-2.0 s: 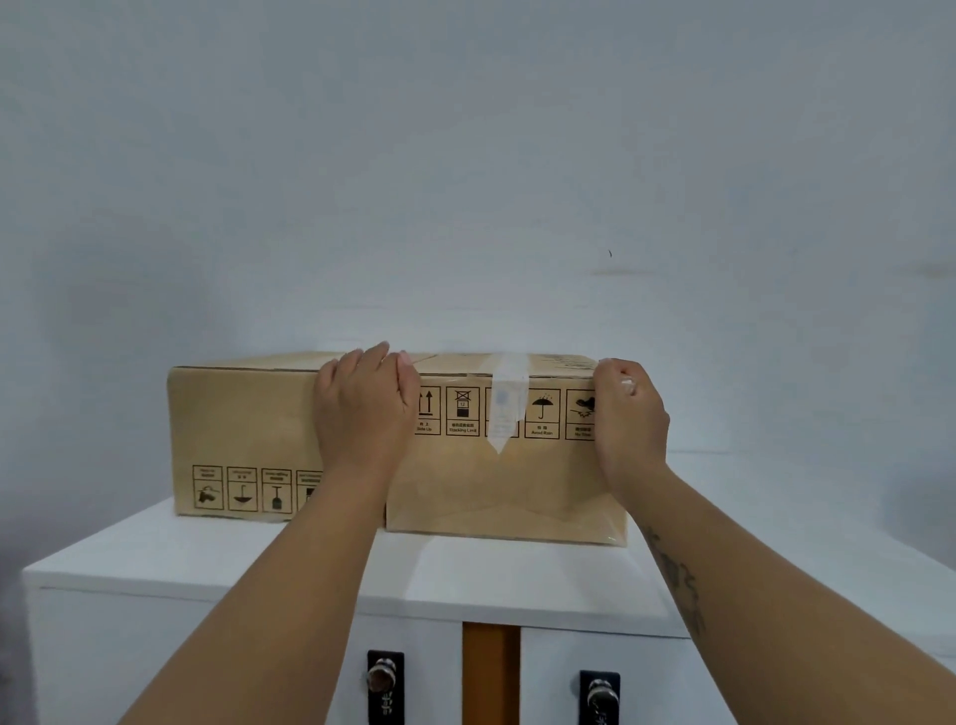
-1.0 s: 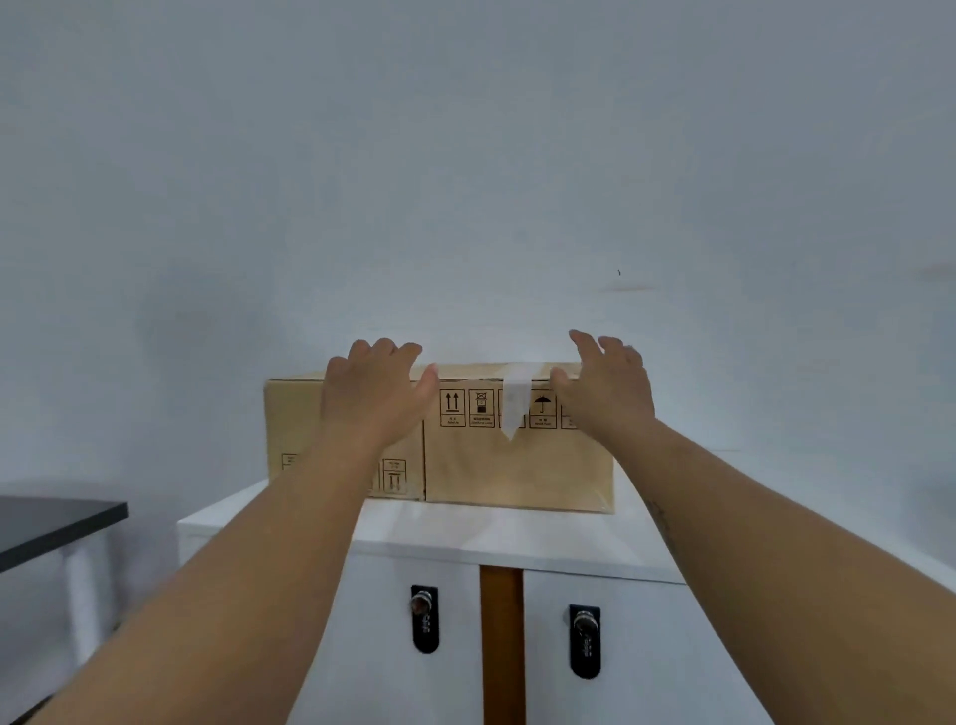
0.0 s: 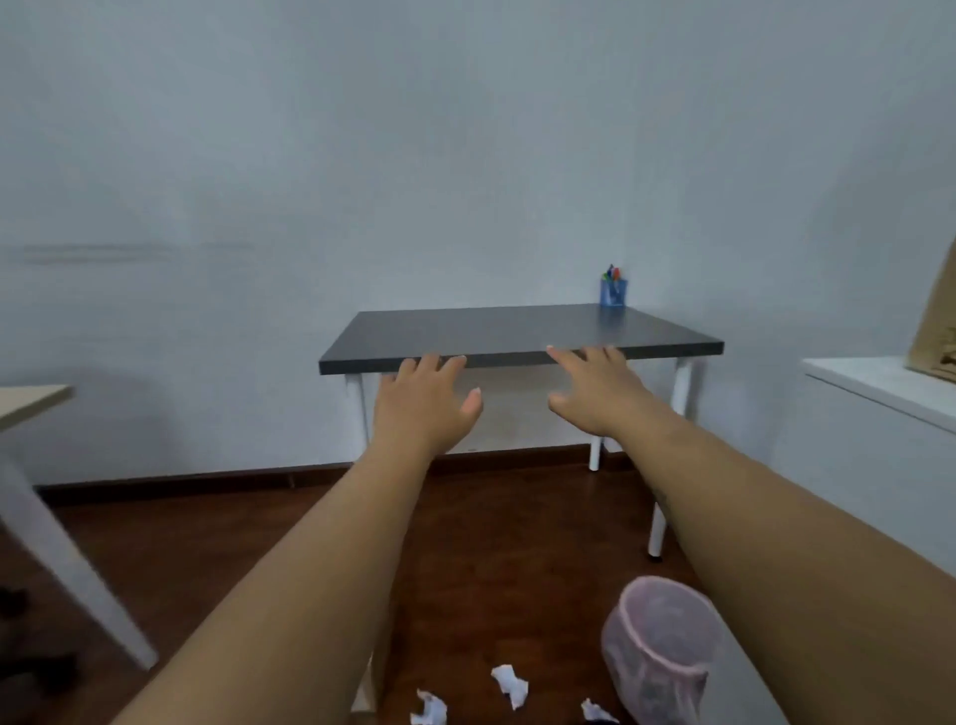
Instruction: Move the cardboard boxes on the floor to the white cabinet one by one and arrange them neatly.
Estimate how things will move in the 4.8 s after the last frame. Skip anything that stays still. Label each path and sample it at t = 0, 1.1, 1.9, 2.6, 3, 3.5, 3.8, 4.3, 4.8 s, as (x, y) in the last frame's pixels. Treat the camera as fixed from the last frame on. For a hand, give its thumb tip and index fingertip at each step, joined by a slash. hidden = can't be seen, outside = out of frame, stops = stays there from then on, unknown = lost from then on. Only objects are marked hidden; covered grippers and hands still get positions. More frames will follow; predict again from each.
cardboard box with shipping label: (373, 673) (373, 673) (311, 587) (321, 597) (321, 598) (337, 571) (370, 510) (495, 404) (655, 270)
left hand: (475, 389)/(458, 355) (258, 621)/(231, 609) (282, 664)/(250, 653) (281, 657)/(275, 680) (284, 654)/(282, 674) (309, 611)/(314, 626) (346, 543)/(353, 551) (453, 386)/(465, 400) (547, 221)/(568, 253)
right hand: (547, 394)/(551, 343) (338, 602)/(350, 572) (344, 647)/(354, 647) (363, 640)/(372, 653) (365, 633)/(374, 648) (393, 589)/(400, 600) (438, 532)/(445, 541) (575, 407)/(575, 416) (756, 203)/(755, 223)

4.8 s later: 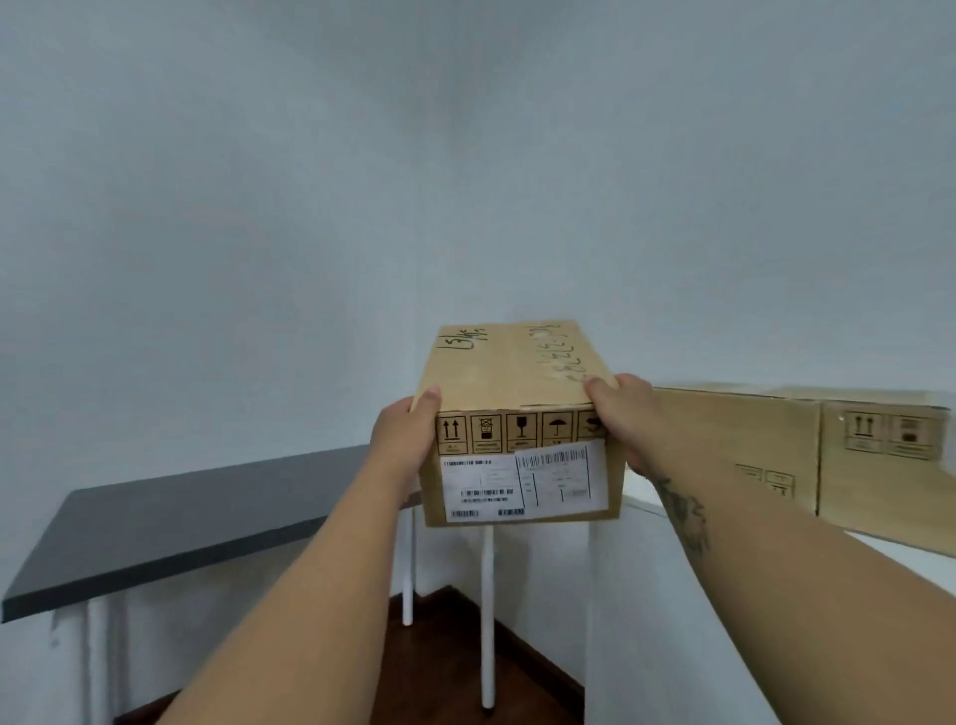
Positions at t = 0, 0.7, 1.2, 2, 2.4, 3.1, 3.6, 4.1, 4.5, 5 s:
cardboard box with shipping label: (518, 422) outside outside outside outside outside outside outside outside hidden
left hand: (431, 387)/(452, 414) (791, 191)/(813, 206) outside outside outside outside outside outside (733, 511)/(701, 468) (440, 597)/(418, 553)
right hand: (590, 374)/(587, 386) outside unknown

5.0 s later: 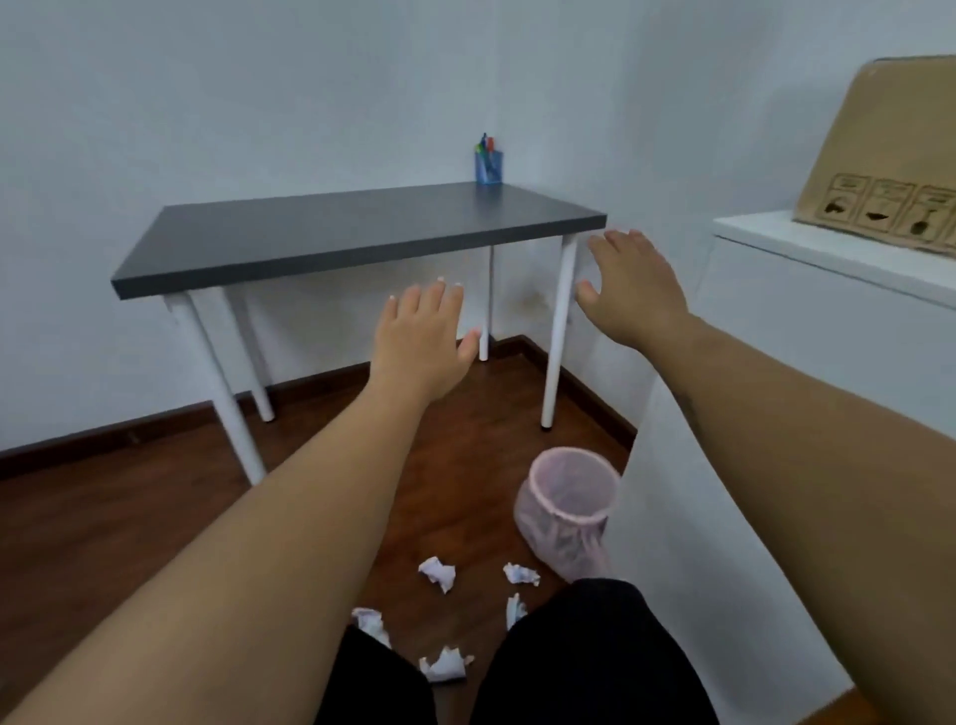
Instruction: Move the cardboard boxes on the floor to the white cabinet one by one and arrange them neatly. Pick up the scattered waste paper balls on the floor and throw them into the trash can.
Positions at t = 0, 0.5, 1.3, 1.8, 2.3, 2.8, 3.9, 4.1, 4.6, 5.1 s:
large crumpled white paper: hidden hidden (193, 660) (193, 660) (229, 670) (387, 523) (558, 494) stops
crumpled white paper ball: (367, 620) (367, 620) (367, 620) (367, 620) (364, 616) (467, 502) (581, 513) stops
crumpled white paper ball: (381, 640) (381, 640) (381, 640) (381, 640) (381, 640) (381, 640) (381, 640) (381, 640) (381, 640) (372, 657)
left hand: (474, 329)/(453, 284) (361, 444)/(342, 416) (243, 662)/(215, 656) outside/(190, 712) (220, 711)/(221, 701) (388, 541)/(389, 528) (478, 484)/(471, 473) (403, 513)/(395, 502) (247, 658)/(227, 653) (233, 679)/(216, 658)
right hand: (583, 280)/(595, 235) (442, 414)/(446, 382) (351, 602)/(349, 584) (341, 632)/(342, 615) (361, 601)/(356, 599) (461, 486)/(459, 479) (527, 482)/(530, 468) (461, 509)/(460, 487) (355, 641)/(357, 613) (356, 653)/(369, 651)

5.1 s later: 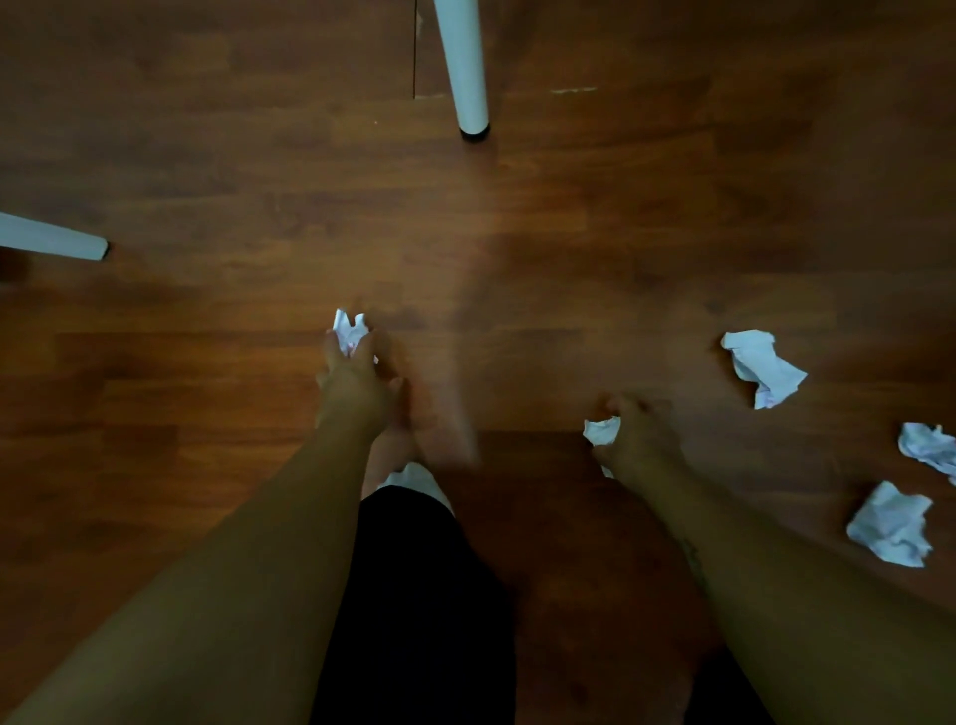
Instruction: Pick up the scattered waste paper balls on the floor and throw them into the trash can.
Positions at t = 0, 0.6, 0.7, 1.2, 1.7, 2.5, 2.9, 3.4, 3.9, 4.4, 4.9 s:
crumpled paper ball with pink marks: (351, 332) (439, 300) (501, 288) outside outside outside stops
crumpled white paper ball: (603, 438) (650, 386) (687, 371) outside outside outside outside hidden hidden hidden hidden
crumpled white paper ball: (763, 368) (763, 368) (763, 368) (763, 368) (763, 368) (763, 368) (763, 368) (758, 391) (943, 402) outside hidden
crumpled white paper ball: (700, 524) (700, 524) (700, 524) (700, 524) (700, 524) (700, 524) (700, 524) (687, 510) (901, 486) outside outside
left hand: (399, 378)/(376, 333) (432, 324)/(435, 313) (507, 308)/(501, 304) outside outside outside (831, 403)/(861, 359) (743, 386)/(793, 385) (933, 419)/outside outside outside
right hand: (584, 427)/(602, 429) (645, 395)/(663, 375) (687, 390)/(706, 356) outside outside outside outside (704, 517)/(758, 523) outside outside outside

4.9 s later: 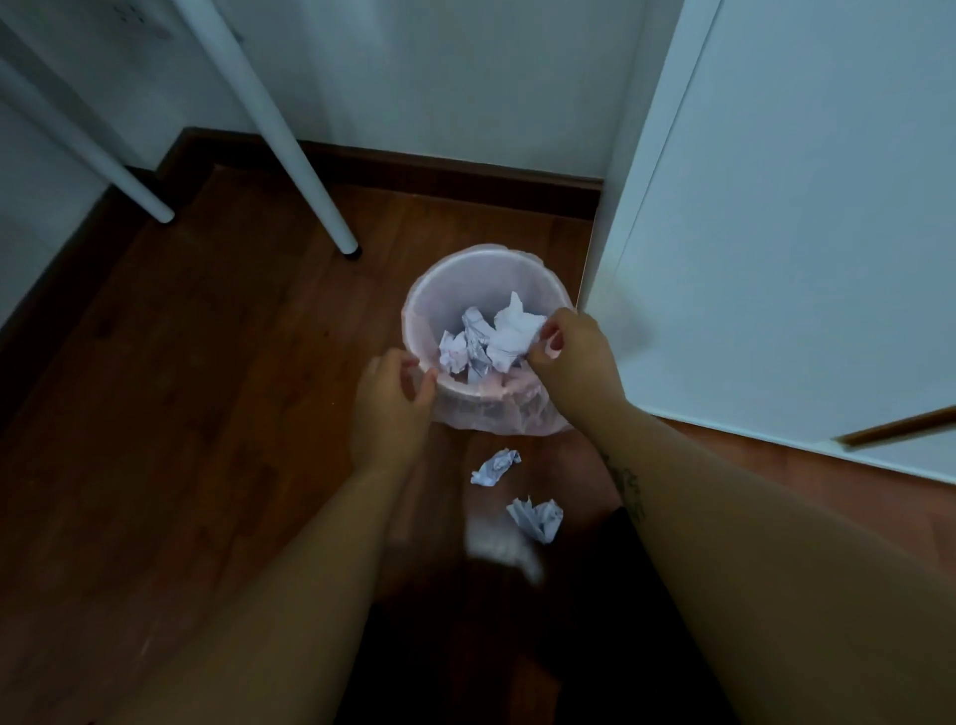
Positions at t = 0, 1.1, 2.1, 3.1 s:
crumpled white paper ball: (494, 466) (493, 471) (439, 354) hidden
crumpled white paper ball: (535, 519) (537, 497) (522, 345) (542, 288)
trash can with pink liner: (488, 339) (488, 339) (488, 339) (517, 289)
left hand: (429, 374)/(421, 369) (490, 478)/(487, 475) (445, 365)/(436, 350) (449, 285)/(445, 275)
right hand: (531, 343)/(537, 332) (535, 511)/(545, 478) (507, 357)/(529, 318) (516, 332)/(521, 297)

